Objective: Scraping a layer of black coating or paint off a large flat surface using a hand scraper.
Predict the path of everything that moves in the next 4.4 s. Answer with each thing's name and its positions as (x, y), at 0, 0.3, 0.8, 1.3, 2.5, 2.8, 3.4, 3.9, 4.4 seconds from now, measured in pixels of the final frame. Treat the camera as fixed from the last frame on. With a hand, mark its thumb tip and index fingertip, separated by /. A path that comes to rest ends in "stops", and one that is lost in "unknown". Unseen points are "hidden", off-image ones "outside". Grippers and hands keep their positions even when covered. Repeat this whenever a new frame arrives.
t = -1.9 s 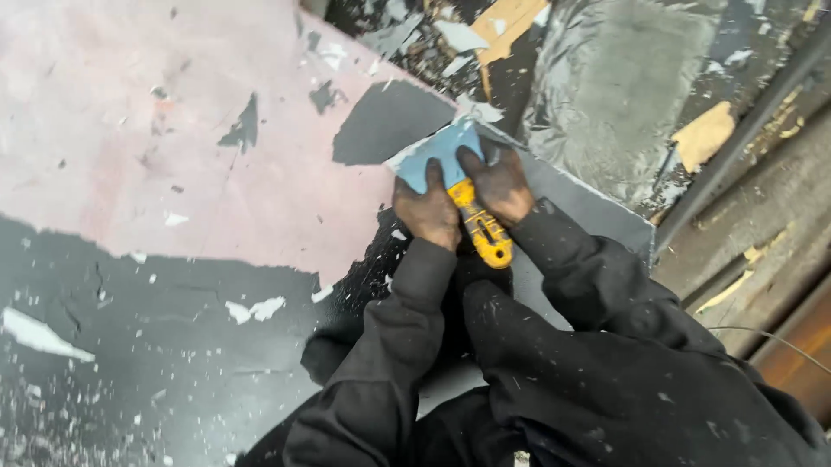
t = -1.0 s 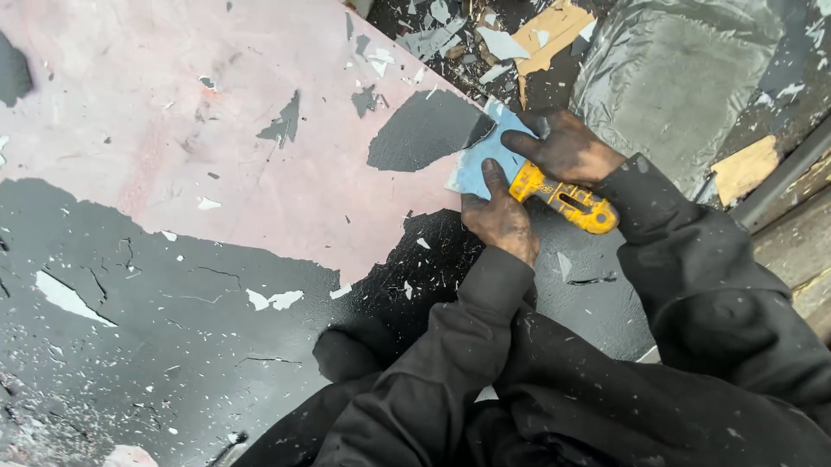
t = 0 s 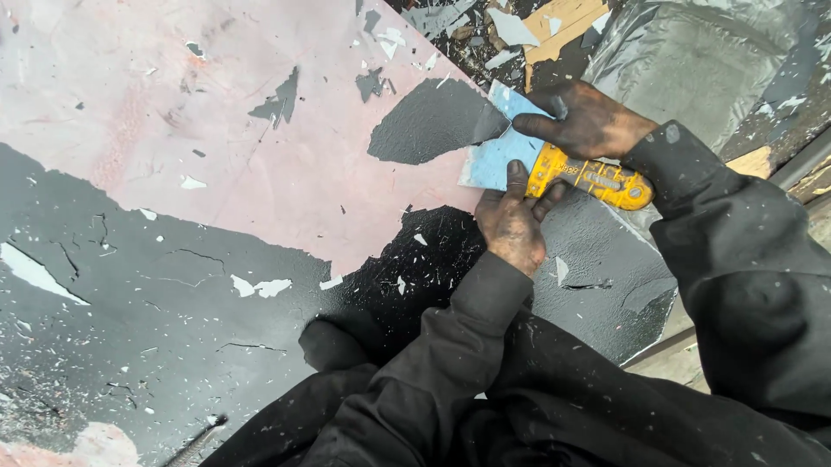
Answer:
scraper with blue blade and yellow handle: (543, 166) (530, 154) (350, 196) (465, 231) (511, 207) (493, 174) (466, 238) (461, 228) (475, 231)
left hand: (515, 164)/(528, 164) (503, 152)/(518, 155) (336, 205)/(353, 187) (433, 220)/(450, 209) (469, 165)/(487, 169) (456, 132)/(465, 147) (424, 193)/(439, 197) (425, 178)/(439, 193) (441, 177)/(452, 184)
right hand: (518, 125)/(532, 119) (508, 115)/(515, 104) (307, 157)/(319, 141) (460, 221)/(469, 198) (509, 193)/(520, 168) (491, 167)/(503, 148) (461, 224)/(475, 208) (459, 216)/(475, 198) (474, 212)/(481, 200)

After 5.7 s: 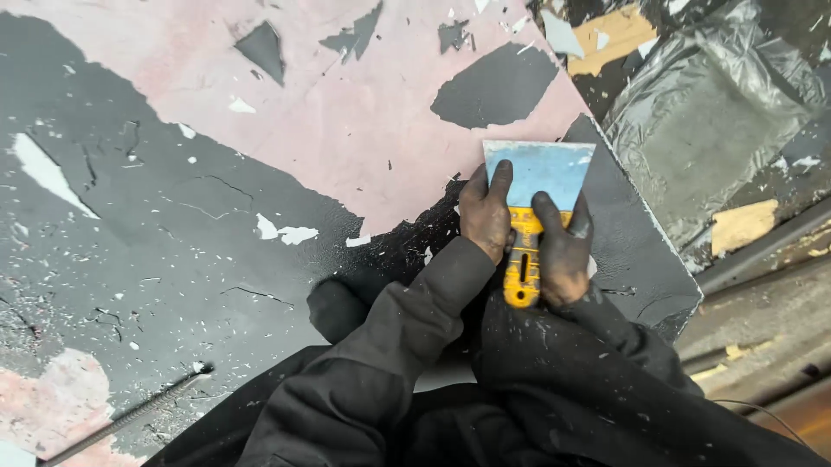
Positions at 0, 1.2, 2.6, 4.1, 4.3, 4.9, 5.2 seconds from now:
scraper with blue blade and yellow handle: (528, 213) (505, 195) (506, 205) (506, 173) (543, 205) (549, 204) (502, 222)
left hand: (508, 163)/(517, 165) (466, 139)/(478, 154) (498, 178)/(489, 174) (500, 139)/(495, 140) (530, 181)/(527, 181) (522, 202)/(527, 212) (475, 185)/(476, 183)
right hand: (537, 196)/(541, 182) (506, 171)/(511, 156) (520, 187)/(521, 179) (522, 142)/(517, 127) (562, 185)/(560, 165) (575, 237)/(573, 219) (511, 254)/(507, 240)

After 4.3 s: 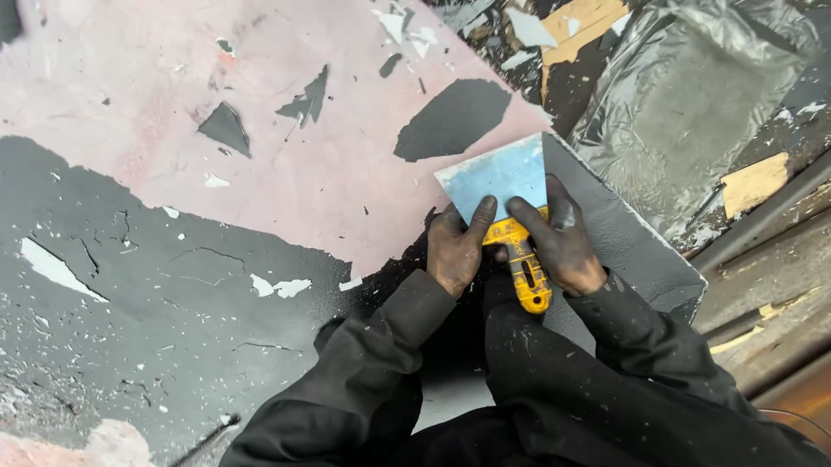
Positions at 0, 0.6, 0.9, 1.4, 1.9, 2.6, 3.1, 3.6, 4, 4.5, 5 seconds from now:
scraper with blue blade and yellow handle: (505, 221) (515, 217) (475, 240) (445, 222) (441, 211) (449, 219) (421, 217) (404, 198) (435, 192) (462, 212) (443, 214)
left hand: (487, 200)/(490, 199) (487, 220)/(499, 226) (440, 211)/(446, 206) (411, 186)/(419, 192) (405, 169)/(412, 174) (425, 173)/(428, 180) (391, 163)/(395, 175) (404, 140)/(394, 152) (404, 130)/(398, 140) (445, 155)/(439, 151) (415, 168)/(412, 176)
right hand: (514, 201)/(515, 180) (543, 246)/(541, 228) (488, 270)/(484, 256) (446, 211)/(459, 208) (442, 197)/(450, 190) (458, 207)/(458, 207) (433, 201)/(439, 214) (421, 189)/(414, 212) (439, 168)/(443, 182) (476, 193)/(476, 203) (453, 190)/(462, 208)

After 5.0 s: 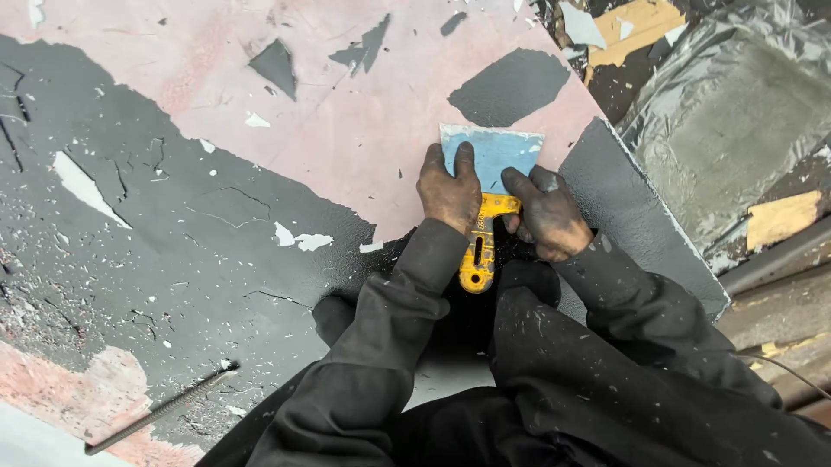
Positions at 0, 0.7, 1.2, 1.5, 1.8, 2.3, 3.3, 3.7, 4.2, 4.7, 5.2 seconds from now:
scraper with blue blade and yellow handle: (490, 197) (482, 194) (470, 181) (485, 190) (466, 183) (434, 165) (566, 207) (514, 202) (543, 196) (536, 173) (569, 172)
left hand: (468, 145)/(460, 155) (469, 128)/(457, 134) (472, 123)/(447, 113) (473, 126)/(447, 121) (468, 120)/(443, 109) (467, 114)/(455, 102) (564, 151)/(547, 143) (501, 153)/(493, 164) (512, 147)/(506, 150) (510, 119)/(497, 126) (549, 133)/(533, 127)
right hand: (506, 173)/(511, 193) (501, 165)/(500, 189) (492, 166)/(485, 185) (502, 164)/(501, 186) (485, 168)/(477, 182) (464, 160)/(440, 182) (597, 188)/(585, 182) (530, 190)/(534, 175) (548, 173)/(547, 163) (543, 153)/(544, 142) (582, 146)/(578, 133)

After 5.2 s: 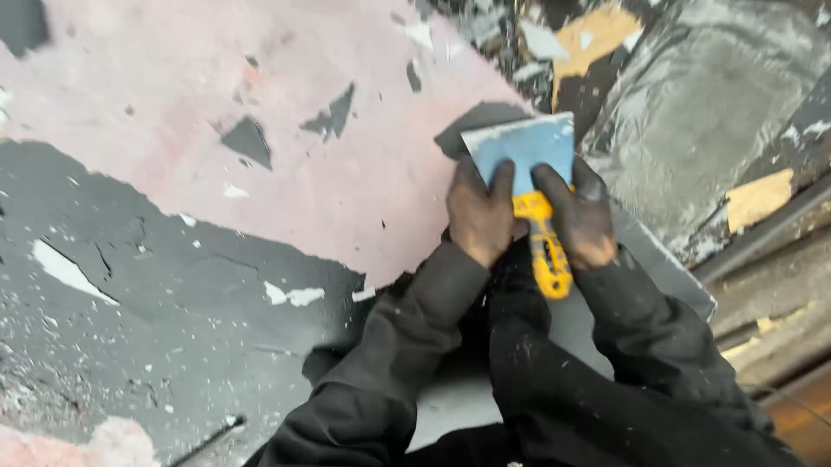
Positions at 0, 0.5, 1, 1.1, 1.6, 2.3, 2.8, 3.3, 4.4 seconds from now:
scraper with blue blade and yellow handle: (530, 198) (506, 221) (480, 221) (480, 224) (482, 212) (491, 101) (518, 241) (504, 230) (519, 189)
left hand: (504, 166)/(490, 160) (478, 187)/(466, 185) (444, 176)/(453, 181) (445, 174)/(451, 179) (452, 160)/(456, 168) (456, 53)/(454, 76) (490, 204)/(489, 204) (488, 188)/(467, 186) (489, 156)/(473, 163)
right hand: (536, 174)/(532, 160) (511, 195)/(507, 180) (485, 196)/(484, 190) (485, 196)/(485, 190) (487, 190)/(492, 178) (505, 125)/(508, 114) (531, 219)/(538, 212) (509, 198)/(517, 187) (511, 165)/(519, 147)

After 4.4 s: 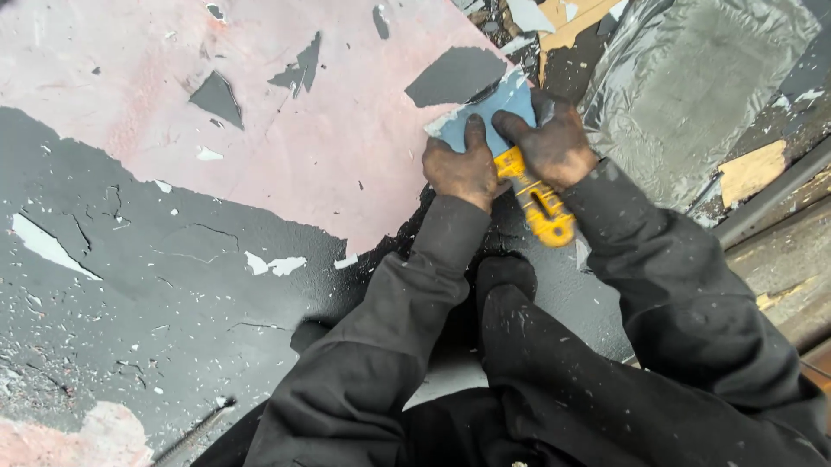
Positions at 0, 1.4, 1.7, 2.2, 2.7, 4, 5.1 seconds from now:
scraper with blue blade and yellow handle: (506, 157) (458, 193) (473, 179) (472, 115) (433, 194) (508, 189) (543, 176)
left hand: (475, 122)/(459, 132) (443, 144)/(416, 145) (449, 130)/(420, 135) (449, 52)/(415, 57) (422, 150)/(407, 161) (476, 176)/(478, 168) (525, 183)/(538, 138)
right hand: (498, 132)/(507, 114) (463, 160)/(468, 158) (478, 157)/(482, 135) (485, 104)/(483, 77) (459, 179)/(449, 187) (544, 201)/(544, 186) (560, 197)/(551, 198)

